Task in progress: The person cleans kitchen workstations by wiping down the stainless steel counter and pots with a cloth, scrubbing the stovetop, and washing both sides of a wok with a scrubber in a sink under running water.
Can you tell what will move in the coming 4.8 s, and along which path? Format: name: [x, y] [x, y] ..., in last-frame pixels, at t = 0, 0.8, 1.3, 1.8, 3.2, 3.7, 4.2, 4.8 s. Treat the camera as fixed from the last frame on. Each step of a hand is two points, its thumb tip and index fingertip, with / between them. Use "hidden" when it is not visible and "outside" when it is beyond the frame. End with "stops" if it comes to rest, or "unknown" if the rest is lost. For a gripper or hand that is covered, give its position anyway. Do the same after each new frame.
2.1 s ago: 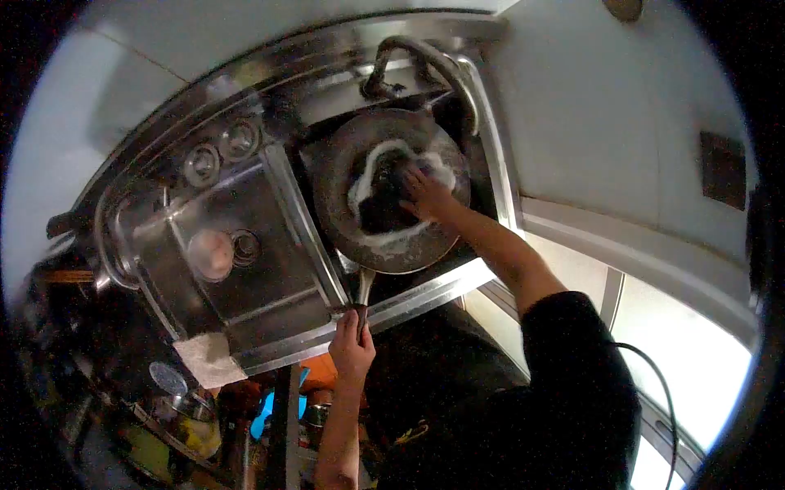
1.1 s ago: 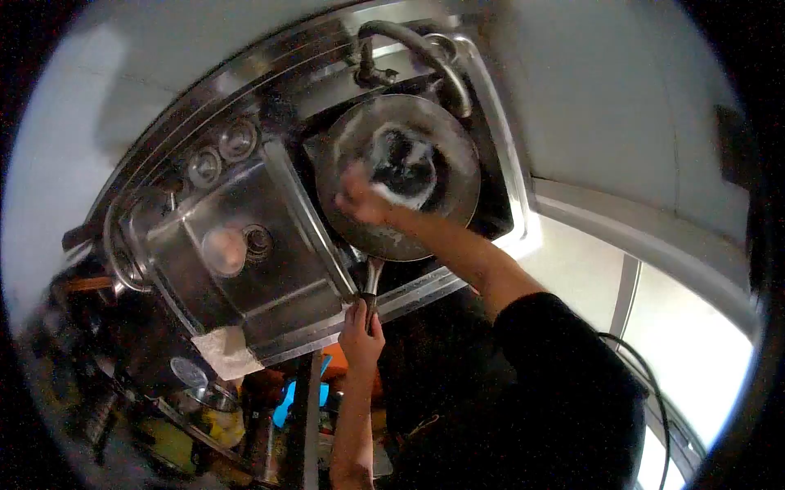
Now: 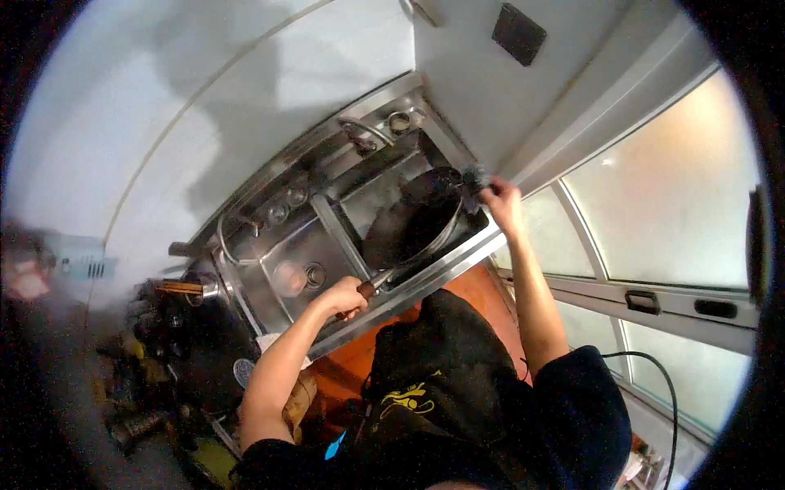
black wok with long handle: [415, 220] [375, 252] [384, 212] [397, 213] stops
steel wool scrubber: [473, 185] [476, 198] [445, 177] [394, 206] [439, 187] [434, 226] [429, 171] [392, 202]
left hand: [364, 309]/[362, 301] [395, 381]/[389, 374] [404, 304]/[400, 303] [398, 298]/[384, 294] [398, 288]/[386, 280] stops
right hand: [484, 191]/[484, 181] [485, 200]/[481, 193] [452, 180]/[453, 177] [405, 219]/[394, 203] [438, 186]/[439, 176] [418, 234]/[432, 216] [424, 170]/[428, 167] [393, 213]/[387, 199]

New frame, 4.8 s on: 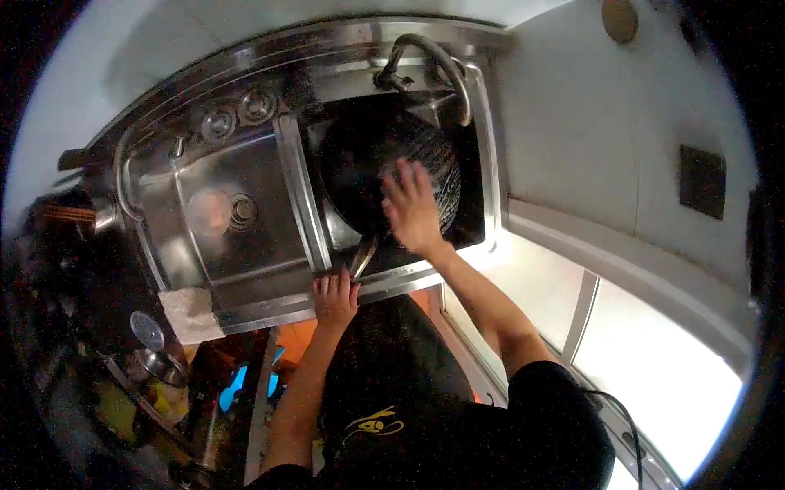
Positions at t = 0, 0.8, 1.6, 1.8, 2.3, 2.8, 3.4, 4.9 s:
black wok with long handle: [389, 175] [383, 174] [380, 188] [380, 185] [380, 181] [383, 185] [388, 180] [374, 189]
steel wool scrubber: [399, 181] [371, 201] [329, 174] [343, 174] [373, 172] [364, 136] [341, 199] [343, 147]
left hand: [358, 285]/[344, 270] [353, 286]/[343, 273] [354, 286]/[342, 272] [352, 288]/[341, 274] [352, 285]/[341, 271] [353, 288]/[341, 273] [355, 286]/[343, 270] [319, 293]/[311, 270]
right hand: [393, 199]/[392, 174] [371, 222]/[360, 204] [329, 184]/[320, 176] [344, 183]/[334, 169] [368, 176]/[362, 157] [363, 151]/[357, 136] [346, 216]/[335, 196] [344, 153]/[337, 139]

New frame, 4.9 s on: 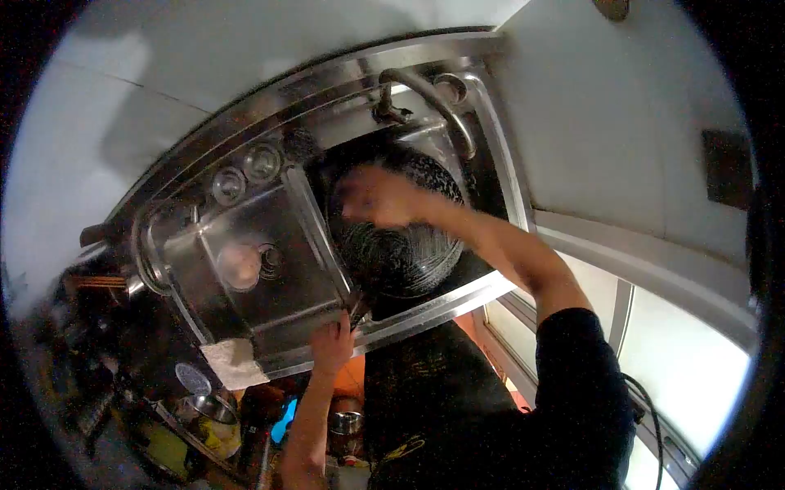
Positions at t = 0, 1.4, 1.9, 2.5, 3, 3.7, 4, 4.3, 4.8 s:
steel wool scrubber: [355, 192] [457, 197] [398, 232] [449, 185] [448, 214] [359, 229] [440, 171] [419, 232] [450, 248]
left hand: [354, 333]/[343, 312] [351, 327]/[339, 306] [354, 331]/[342, 310] [351, 330]/[338, 308] [352, 330]/[343, 307] [353, 334]/[341, 310] [353, 331]/[341, 307] [359, 331]/[344, 307] [339, 338]/[327, 319]
right hand: [356, 199]/[348, 184] [427, 206]/[435, 179] [383, 273]/[394, 224] [430, 192]/[439, 168] [428, 234]/[444, 200] [350, 272]/[349, 233] [431, 180]/[431, 163] [412, 254]/[411, 230] [452, 264]/[455, 245]

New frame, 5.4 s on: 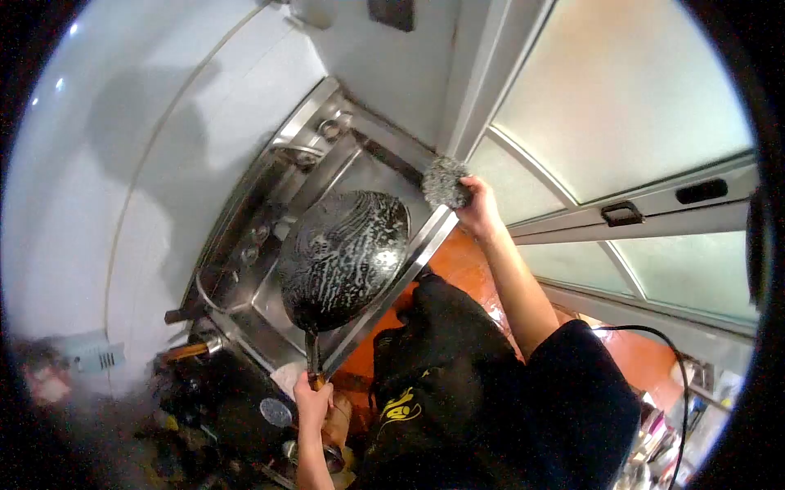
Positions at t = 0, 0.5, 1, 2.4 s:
black wok with long handle: [343, 257] [294, 273] [345, 228] [342, 206]
steel wool scrubber: [446, 183] [421, 201] [405, 192] [378, 177]
left hand: [326, 383]/[319, 370] [349, 394]/[350, 391] [368, 308]/[369, 306] [322, 190]/[313, 176]
right hand: [465, 178]/[447, 170] [434, 194]/[420, 186] [415, 183]/[406, 185] [382, 186]/[382, 186]

